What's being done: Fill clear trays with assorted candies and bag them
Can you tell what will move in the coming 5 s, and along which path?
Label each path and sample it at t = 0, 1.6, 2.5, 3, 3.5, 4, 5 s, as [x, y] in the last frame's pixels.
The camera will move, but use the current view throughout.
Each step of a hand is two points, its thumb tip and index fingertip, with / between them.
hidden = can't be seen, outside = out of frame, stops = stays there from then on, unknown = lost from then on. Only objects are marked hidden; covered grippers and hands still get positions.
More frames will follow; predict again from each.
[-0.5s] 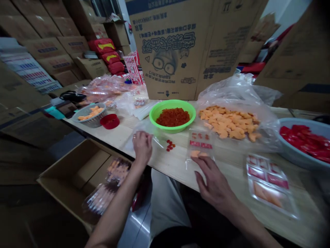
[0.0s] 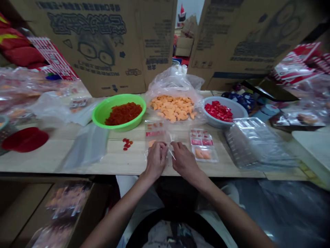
clear tray of assorted candies: [203, 145] [211, 147] [207, 170] [217, 180] [211, 176] [214, 187] [200, 157]
clear plastic bag: [168, 150] [177, 136] [199, 131] [201, 131] stops
left hand: [166, 150]/[166, 148] [167, 139]/[175, 130] [181, 144]/[198, 136] [175, 141]/[194, 129] [180, 148]/[206, 142] [185, 147]/[208, 141] [199, 185]/[204, 164]
right hand: [176, 156]/[171, 148] [216, 144]/[216, 142] [213, 158]/[211, 158] [222, 166]/[212, 162] [213, 160]/[203, 158] [221, 169]/[211, 168] [210, 153]/[211, 152]

